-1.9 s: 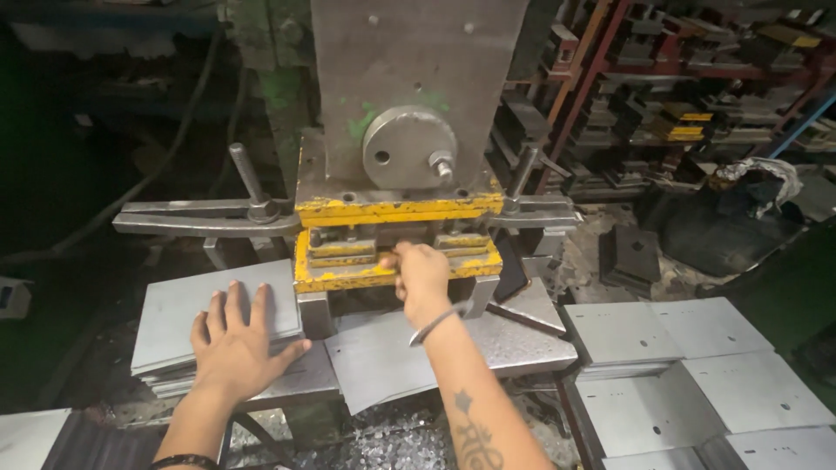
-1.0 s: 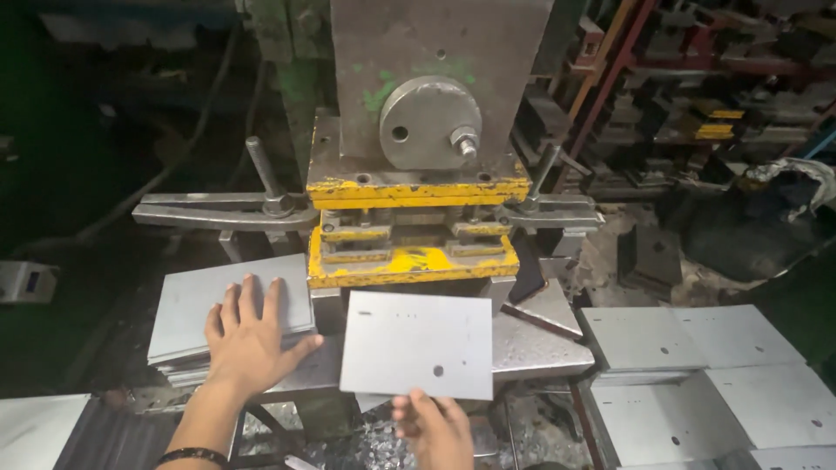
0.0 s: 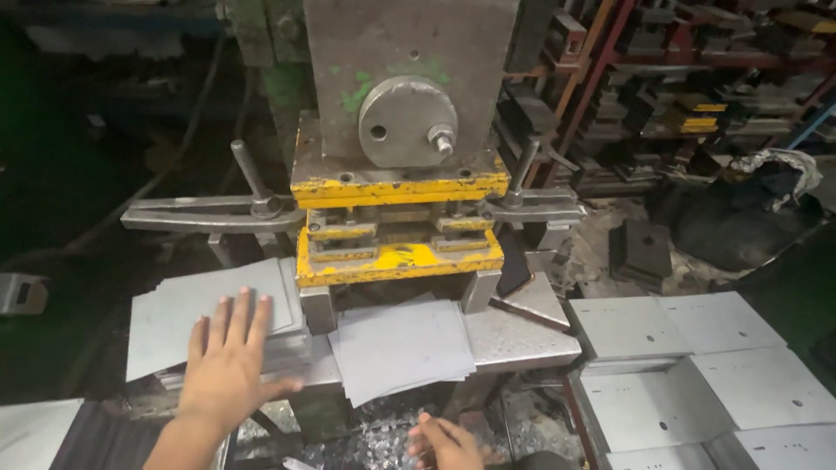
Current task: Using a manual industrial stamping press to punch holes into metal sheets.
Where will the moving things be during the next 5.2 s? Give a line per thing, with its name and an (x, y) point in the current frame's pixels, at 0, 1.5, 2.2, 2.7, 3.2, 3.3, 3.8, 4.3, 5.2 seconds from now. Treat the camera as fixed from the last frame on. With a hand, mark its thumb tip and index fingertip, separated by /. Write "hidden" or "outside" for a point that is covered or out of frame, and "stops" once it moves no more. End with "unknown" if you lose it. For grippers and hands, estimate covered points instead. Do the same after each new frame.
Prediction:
grey metal sheet: (209, 317) (205, 314) (206, 314) (202, 316) (198, 316) (202, 312) (253, 298) (394, 258) (397, 242)
left hand: (282, 339)/(245, 274) (115, 355)/(122, 382) (90, 374)/(106, 372) (90, 342)/(104, 345) (119, 355)/(129, 375) (98, 354)/(111, 371) (160, 343)/(179, 357) (321, 288)/(334, 287) (288, 323)/(241, 285)
right hand: (423, 418)/(415, 436) (420, 437)/(411, 449) (412, 443)/(406, 455) unknown

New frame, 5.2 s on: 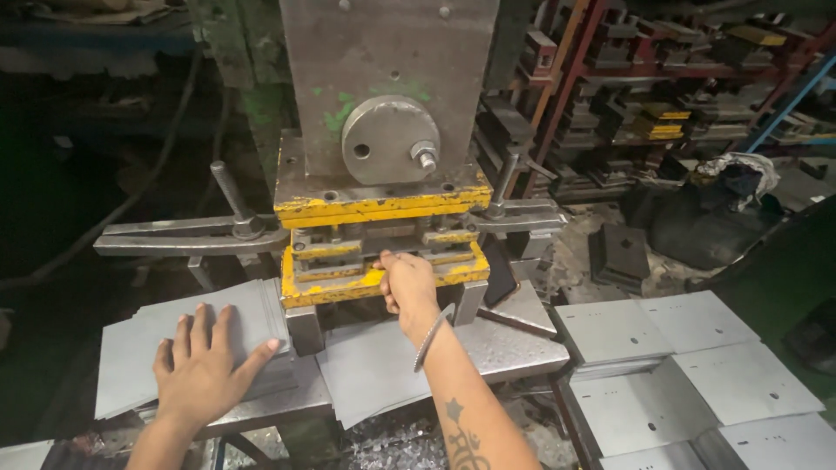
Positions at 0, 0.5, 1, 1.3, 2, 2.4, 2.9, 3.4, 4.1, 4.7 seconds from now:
grey metal sheet: (383, 260) (382, 256) (380, 258) (375, 258) (387, 368) (376, 372) stops
grey metal sheet: (187, 342) (187, 342) (187, 342) (187, 342) (183, 345) (118, 355) (374, 336) (394, 264) (379, 262) (379, 259)
left hand: (273, 345)/(223, 309) (273, 344)/(224, 308) (273, 348)/(223, 309) (274, 348)/(223, 310) (196, 362)/(137, 335) (35, 392)/(22, 396) (274, 345)/(291, 346) (285, 310)/(300, 303) (265, 346)/(218, 311) (265, 345)/(218, 311)
right hand: (386, 252)/(380, 268) (385, 255)/(380, 267) (387, 251)/(391, 259) (391, 250)/(391, 256) (417, 406)/(415, 439) (413, 427)/(411, 455) (371, 397)/(366, 390) (384, 265)/(379, 270) (387, 254)/(379, 264) (386, 254)/(377, 264)

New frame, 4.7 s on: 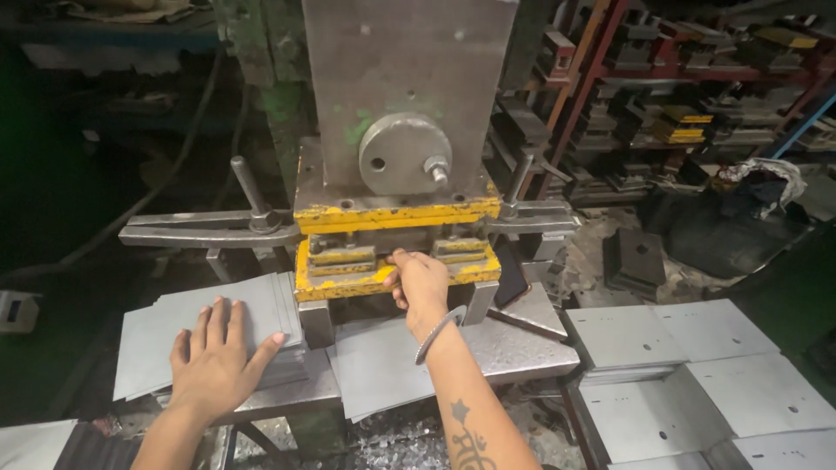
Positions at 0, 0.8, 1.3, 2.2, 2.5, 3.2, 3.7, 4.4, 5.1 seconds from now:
grey metal sheet: (395, 256) (391, 250) (391, 245) (398, 368) (390, 373) stops
grey metal sheet: (202, 333) (202, 333) (202, 333) (204, 333) (196, 336) (163, 303) (391, 294) (398, 257) (396, 258)
left hand: (278, 338)/(233, 302) (276, 338)/(230, 303) (274, 338)/(227, 301) (169, 357)/(88, 359) (63, 395)/(53, 386) (46, 349)/(56, 351) (315, 341)/(325, 336) (267, 299)/(272, 295) (307, 349)/(257, 302)
right hand: (399, 251)/(389, 261) (401, 248)/(402, 255) (399, 238)/(397, 245) (415, 405)/(421, 435) (408, 411)/(412, 438) (411, 411)/(411, 435) (398, 352)/(390, 341) (388, 257)/(388, 261) (393, 255)/(396, 269)

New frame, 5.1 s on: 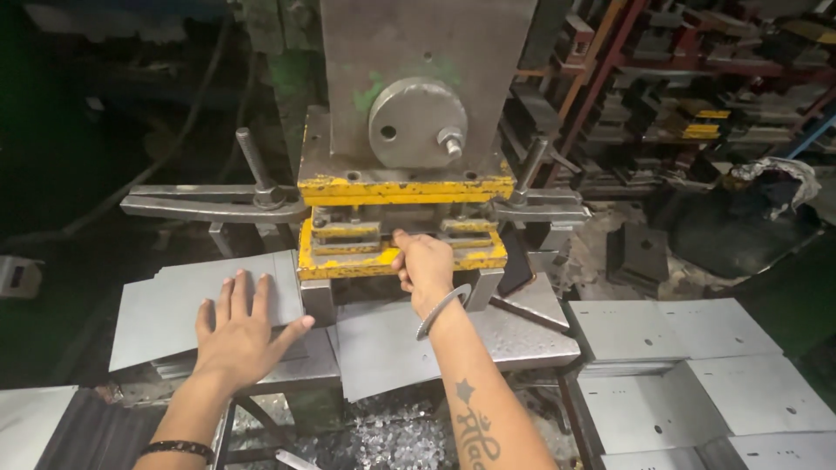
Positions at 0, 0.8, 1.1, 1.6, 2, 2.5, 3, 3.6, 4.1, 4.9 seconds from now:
grey metal sheet: (401, 236) (402, 235) (400, 247) (401, 345) (385, 347) stops
grey metal sheet: (196, 311) (196, 311) (196, 311) (193, 305) (259, 368) (387, 335) (399, 255) (401, 236) stops
left hand: (307, 323)/(259, 274) (309, 336)/(261, 277) (310, 335)/(261, 276) (282, 333)/(270, 283) (353, 341)/(330, 324) (267, 279)/(254, 270) (288, 338)/(244, 275) (292, 347)/(245, 279) stops
right hand: (397, 234)/(400, 248) (408, 227)/(406, 234) (409, 260)/(409, 269) (398, 391)/(394, 412) (307, 411)/(319, 362) (421, 346)/(413, 339) (427, 260)/(419, 265) (402, 237)/(389, 244) (406, 241)/(390, 245) (410, 240)/(397, 244)

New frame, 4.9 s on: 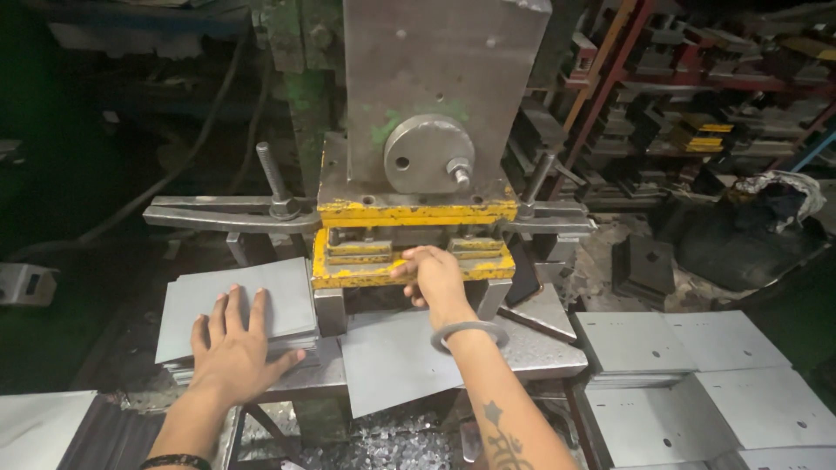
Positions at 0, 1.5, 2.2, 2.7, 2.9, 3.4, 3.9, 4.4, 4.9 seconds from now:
grey metal sheet: (413, 249) (413, 360) (390, 370) stops
grey metal sheet: (236, 308) (221, 316) (401, 325) (411, 248) (411, 247) (412, 245) (413, 249) (412, 246) (420, 309)
left hand: (301, 355)/(257, 290) (264, 347)/(250, 296) (303, 299)/(292, 296) (298, 325)/(267, 284) stops
right hand: (419, 252)/(406, 256) (431, 389)/(426, 421) (413, 347)/(402, 342) (427, 257)/(416, 262) (412, 251)/(398, 251) (423, 255)/(411, 252) (421, 254)/(411, 253) (411, 238)/(414, 246) (429, 344)/(427, 357)

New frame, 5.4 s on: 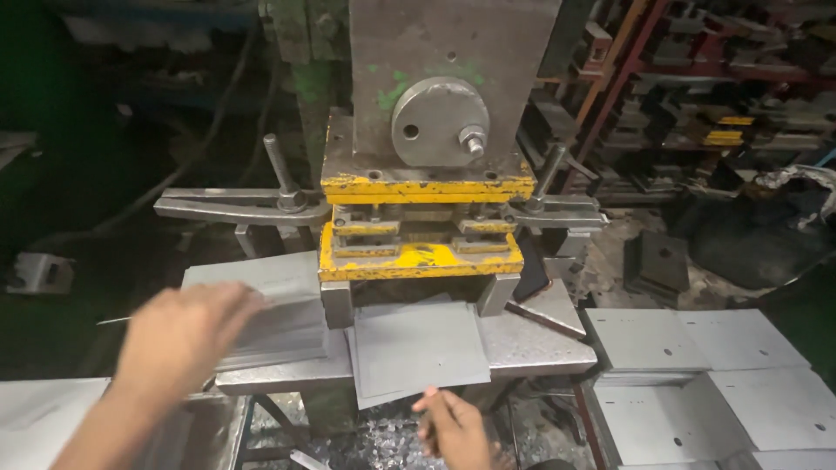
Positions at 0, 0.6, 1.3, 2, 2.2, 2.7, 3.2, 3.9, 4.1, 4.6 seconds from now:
grey metal sheet: (222, 308) (392, 320) (418, 245) (417, 241) (419, 242) (419, 243) (419, 241) (418, 352) (407, 368) (407, 368)
grey metal sheet: (255, 277) (255, 277) (255, 277) (255, 277) (255, 277) (255, 277) (255, 277) (228, 304) (246, 319) (410, 308)
left hand: (267, 319)/(251, 293) (307, 281)/(296, 293) (305, 352)/(266, 282) (304, 355)/(265, 283) (306, 354)/(264, 284) (305, 353)/(264, 283) (305, 354)/(264, 284) (253, 341)/(253, 295) (257, 280)/(231, 277) (290, 290)/(272, 284)
right hand: (429, 391)/(417, 410) (411, 339)/(407, 328) (420, 251)/(405, 251) (421, 255)/(408, 254) (422, 250)/(408, 251) (421, 248)/(414, 250) (429, 233)/(435, 243) (433, 390)/(429, 412) (393, 402)/(387, 406) (425, 330)/(419, 316)

